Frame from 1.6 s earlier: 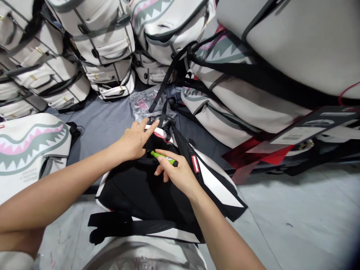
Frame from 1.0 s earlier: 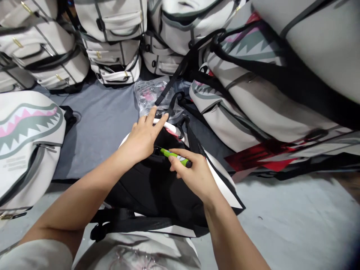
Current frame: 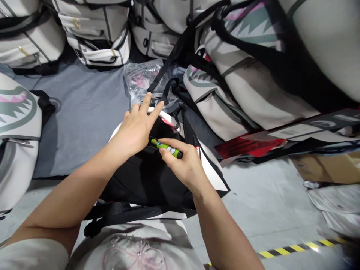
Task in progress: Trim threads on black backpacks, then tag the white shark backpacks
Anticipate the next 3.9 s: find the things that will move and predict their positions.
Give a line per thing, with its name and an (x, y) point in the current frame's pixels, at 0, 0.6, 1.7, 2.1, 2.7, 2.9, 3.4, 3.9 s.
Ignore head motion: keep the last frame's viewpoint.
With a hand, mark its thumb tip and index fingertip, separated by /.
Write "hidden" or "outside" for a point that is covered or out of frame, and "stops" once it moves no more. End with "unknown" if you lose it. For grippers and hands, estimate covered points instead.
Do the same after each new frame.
left hand: (149, 134)/(162, 102) (150, 133)/(164, 103) (144, 132)/(162, 103) stops
right hand: (164, 149)/(159, 142) (165, 151)/(159, 143) (164, 149)/(158, 141) (163, 146)/(159, 143) (167, 142)/(162, 145) (170, 140)/(163, 145) (171, 140)/(165, 145) (166, 143)/(161, 143)

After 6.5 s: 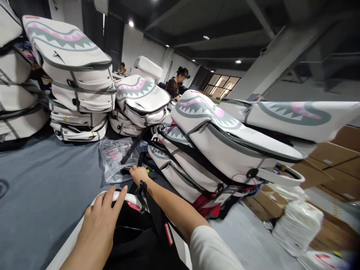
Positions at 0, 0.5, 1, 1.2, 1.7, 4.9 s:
green marker pen: (146, 171) (154, 188) (172, 225) (169, 225) (142, 236) hidden
white shark backpack with black back: (135, 240) outside outside outside outside hidden
small black and pink tag: hidden (131, 171) (150, 227) (144, 227) (124, 238) hidden
left hand: (100, 220)/(124, 189) (107, 213)/(121, 188) unknown
right hand: (131, 175)/(132, 172) (139, 173)/(137, 169) (159, 230)/(159, 228) (156, 226)/(155, 227) (138, 239)/(131, 240) unknown

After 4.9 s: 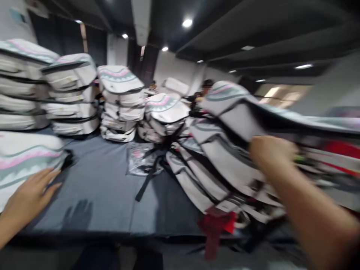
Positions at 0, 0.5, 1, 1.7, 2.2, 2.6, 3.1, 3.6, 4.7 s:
green marker pen: hidden hidden (174, 217) (154, 208) (155, 224) (160, 234) (170, 219) (172, 215) (170, 209)
white shark backpack with black back: (25, 165) outside outside (99, 234) (96, 249) (121, 243) (138, 219) (129, 197) (126, 192)
left hand: (65, 183)/(67, 172) (28, 205)/(9, 190) outside (108, 259)/(123, 239) (145, 202)/(140, 190) (141, 183)/(134, 176) (148, 208)/(149, 199) (149, 210)/(148, 205) (148, 209)/(149, 208)

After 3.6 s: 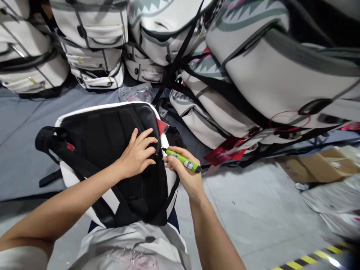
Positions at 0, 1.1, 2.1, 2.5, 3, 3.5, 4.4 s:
green marker pen: (182, 160) (179, 154) (180, 150) (183, 156) (180, 156) stops
white shark backpack with black back: (115, 161) (111, 155) (113, 151) (115, 149) (114, 149) (115, 149) (131, 154)
right hand: (169, 154)/(169, 150) (163, 150)/(163, 154) (164, 147)/(163, 153) (167, 151)/(166, 155) (165, 152)/(164, 155) (165, 151)/(164, 155) (165, 150)/(167, 154)

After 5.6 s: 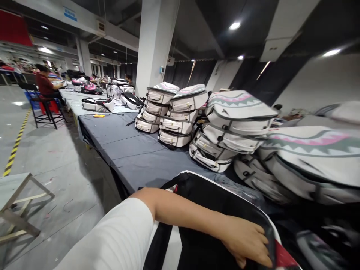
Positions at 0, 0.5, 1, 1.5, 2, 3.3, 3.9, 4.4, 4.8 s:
white shark backpack with black back: (214, 225) (205, 262) outside outside outside outside outside outside (209, 269)
left hand: (247, 264)/(260, 268) outside (233, 253)/(247, 232) (225, 264)/(279, 252) (238, 258)/(270, 244) (237, 251)/(263, 240) (242, 260)/(264, 243) (235, 244)/(259, 240) (236, 244)/(259, 240)

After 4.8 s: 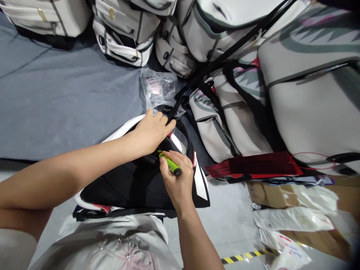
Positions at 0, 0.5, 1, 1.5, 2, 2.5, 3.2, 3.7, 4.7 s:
white shark backpack with black back: (143, 171) (143, 172) (144, 169) (145, 167) (146, 166) (146, 167) (149, 168) stops
left hand: (159, 137)/(174, 121) (159, 136)/(173, 121) (162, 141)/(176, 121) (162, 139)/(175, 123) (159, 135)/(171, 122) (158, 137)/(174, 120) (160, 139)/(175, 122) (163, 140)/(177, 122) (165, 141)/(175, 121)

